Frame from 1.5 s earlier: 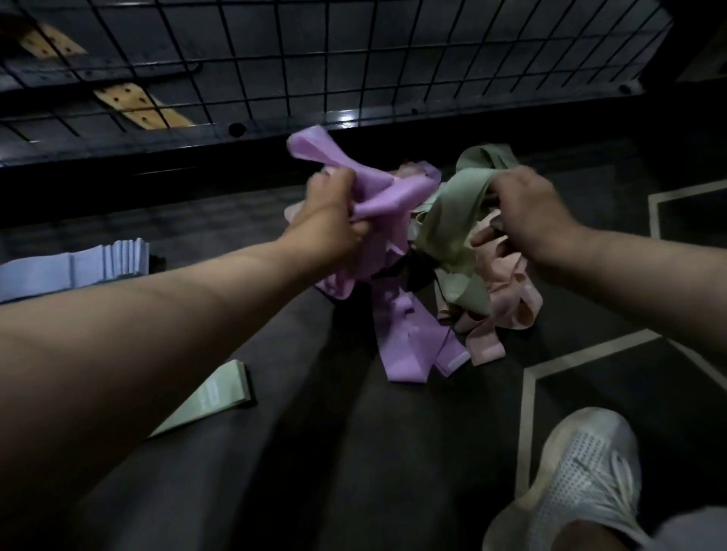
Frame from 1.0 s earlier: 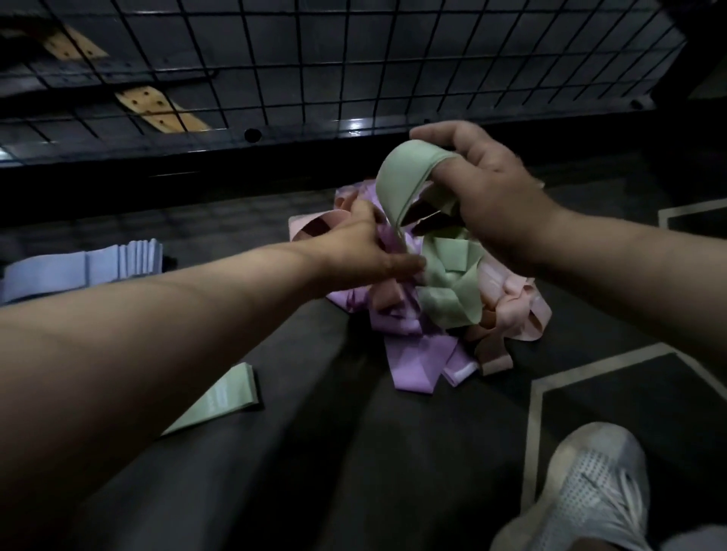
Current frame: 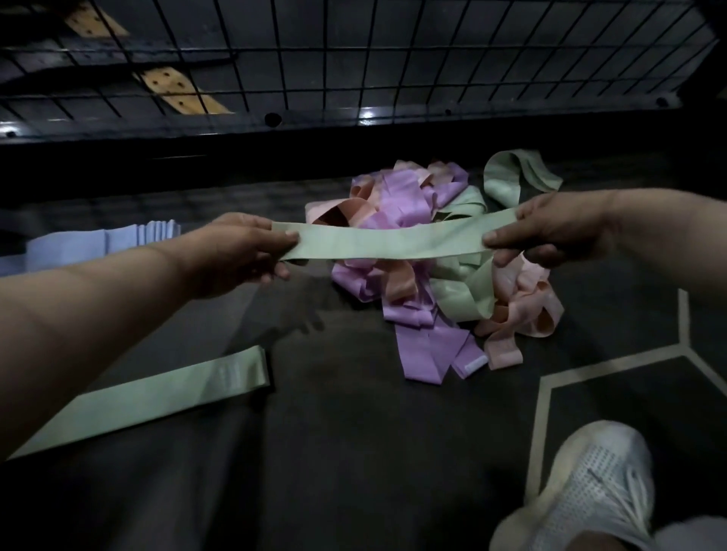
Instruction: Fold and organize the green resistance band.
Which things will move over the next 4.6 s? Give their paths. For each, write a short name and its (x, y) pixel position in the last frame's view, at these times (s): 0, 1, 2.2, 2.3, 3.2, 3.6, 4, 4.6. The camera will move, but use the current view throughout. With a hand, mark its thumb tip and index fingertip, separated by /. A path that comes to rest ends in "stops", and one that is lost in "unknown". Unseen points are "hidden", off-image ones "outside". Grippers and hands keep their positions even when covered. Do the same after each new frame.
green resistance band: (395, 242) (363, 233) (324, 325) (318, 294) (137, 388) (148, 388) (163, 394) (168, 391)
left hand: (297, 237)/(300, 245) (258, 233)/(249, 206) (283, 319)/(299, 289) (293, 335)/(328, 300) (25, 415)/(33, 399) (45, 454)/(54, 404) (65, 459)/(66, 403) (62, 451)/(65, 399)
right hand: (483, 245)/(499, 250) (468, 237)/(461, 207) (286, 295)/(306, 290) (284, 250)/(294, 249) (221, 363)/(217, 339) (229, 385)/(226, 342) (239, 400)/(236, 353) (245, 398)/(239, 358)

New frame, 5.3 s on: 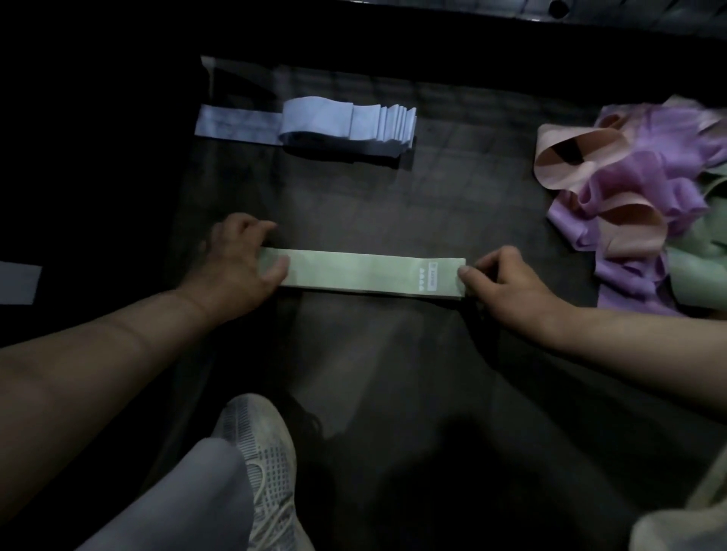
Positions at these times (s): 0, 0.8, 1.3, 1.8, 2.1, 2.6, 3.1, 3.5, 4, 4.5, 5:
green resistance band: (359, 273) (496, 284) stops
green resistance band: (699, 270) (699, 270) (699, 270) (699, 270) (699, 270) outside outside outside outside outside outside
bunch of purple resistance bands: (630, 187) (630, 187) (630, 187) (630, 187) (630, 187) (665, 228) (684, 167) stops
left hand: (284, 258)/(267, 224) (285, 294)/(295, 241) (303, 297)/(296, 250) (518, 260)/(517, 230) (633, 284)/(685, 188) (656, 240)/(635, 244) outside (726, 219)/outside (684, 242)/outside outside (726, 239)/(700, 248)
right hand: (457, 270)/(476, 270) (431, 301)/(431, 258) (441, 302)/(446, 248) (666, 285)/(651, 257) (662, 307)/(625, 260) outside outside outside outside (716, 292)/(717, 258) outside

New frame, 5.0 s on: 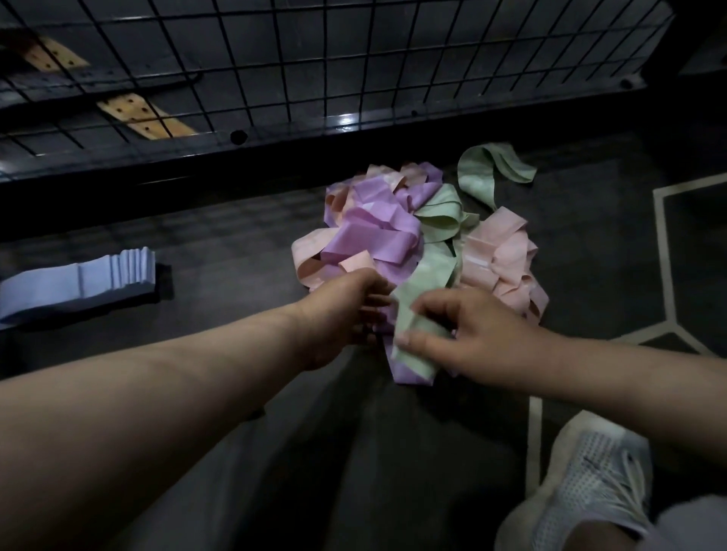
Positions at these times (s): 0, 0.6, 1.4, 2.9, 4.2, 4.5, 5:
green resistance band: (423, 307) (440, 218) (438, 235) (299, 323) (84, 412) (101, 432) (126, 439)
left hand: (394, 288)/(403, 290) (426, 263)/(448, 246) (349, 285)/(343, 282) (169, 277)/(176, 274) outside outside (14, 467)/(12, 458)
right hand: (393, 334)/(402, 335) (464, 184)/(454, 171) (516, 175)/(505, 175) (377, 334)/(380, 319) (189, 357)/(197, 357) (206, 390)/(209, 369) (216, 410)/(220, 381)

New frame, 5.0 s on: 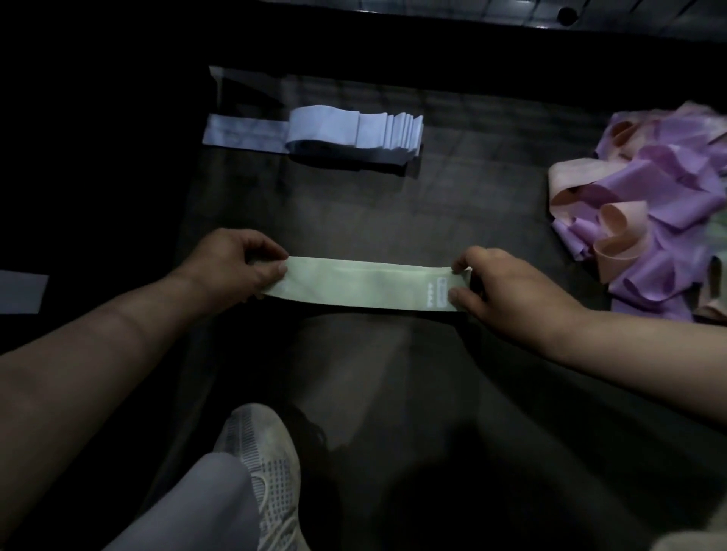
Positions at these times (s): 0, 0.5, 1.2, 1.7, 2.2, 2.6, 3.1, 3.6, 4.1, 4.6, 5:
green resistance band: (363, 284) (367, 283) (367, 283) (367, 283) (364, 282) (363, 283) (367, 282) (519, 288) stops
left hand: (288, 265)/(289, 258) (294, 330)/(295, 249) (300, 309)/(308, 252) (306, 305)/(310, 251) (254, 242)/(248, 241) (260, 253)/(267, 257) (293, 265)/(281, 237) (305, 318)/(313, 265) (328, 305)/(316, 267) (528, 237)/(511, 205) (691, 256)/(698, 208)
right hand: (450, 294)/(454, 271) (437, 324)/(440, 246) (441, 330)/(451, 249) (458, 318)/(458, 264) (461, 279)/(473, 286) (454, 283)/(469, 290) (451, 284)/(473, 284) (436, 308)/(440, 270) (441, 308)/(440, 257) (680, 310)/(660, 276) (653, 278)/(640, 260)

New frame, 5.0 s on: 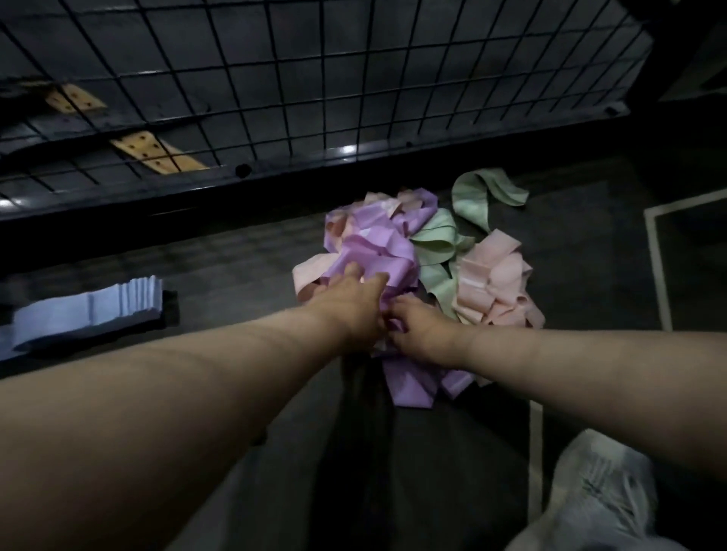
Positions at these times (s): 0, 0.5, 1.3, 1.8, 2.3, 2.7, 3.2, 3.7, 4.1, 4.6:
green resistance band: (435, 236) (435, 236) (424, 279) (396, 253) (392, 262) (401, 263) (408, 224) (413, 228) (391, 251) (362, 282)
left hand: (389, 316)/(387, 274) (408, 305)/(405, 281) (404, 302)/(411, 263) (390, 244)/(395, 244) (360, 242)/(380, 239) (372, 280)/(399, 223) (390, 289)/(405, 257) (339, 306)/(335, 300) (299, 284)/(299, 286) (249, 287)/(254, 280)
right hand: (390, 334)/(384, 319) (451, 256)/(451, 227) (419, 233)/(415, 258) (420, 237)/(421, 218) (407, 215)/(404, 219) (423, 247)/(400, 201) (414, 146)/(405, 147) (491, 155)/(490, 158) (490, 218)/(505, 221) (450, 265)/(462, 262)

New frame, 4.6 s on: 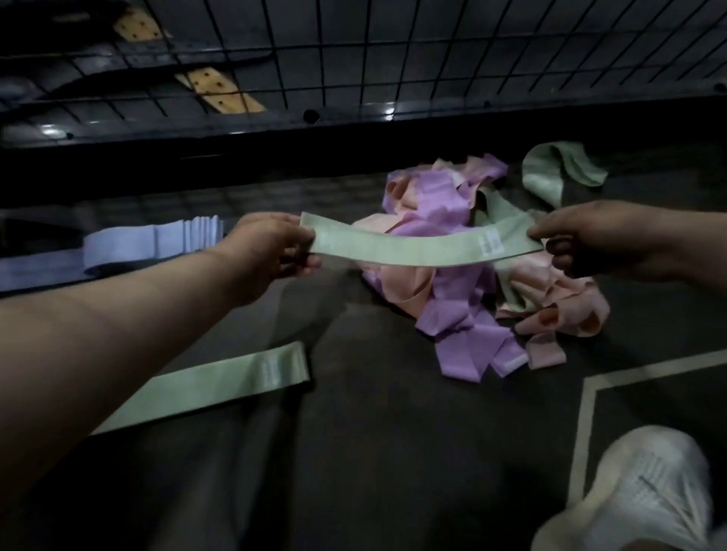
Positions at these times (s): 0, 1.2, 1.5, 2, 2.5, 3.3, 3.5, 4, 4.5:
green resistance band: (420, 248) (182, 396) (184, 396) (194, 389) stops
left hand: (309, 237)/(314, 231) (42, 422)/(35, 403) (53, 427)/(48, 404) (109, 443)/(106, 386) (82, 405)/(60, 370) (78, 413)/(42, 383) (133, 465)/(119, 373) (130, 432)/(131, 381) (134, 439)/(132, 379)
right hand: (524, 238)/(541, 235) (273, 371)/(268, 347) (271, 375)/(272, 341) (262, 396)/(258, 351) (276, 363)/(301, 340) (275, 382)/(302, 347) (265, 418)/(253, 333) (259, 395)/(258, 354) (267, 408)/(257, 345)

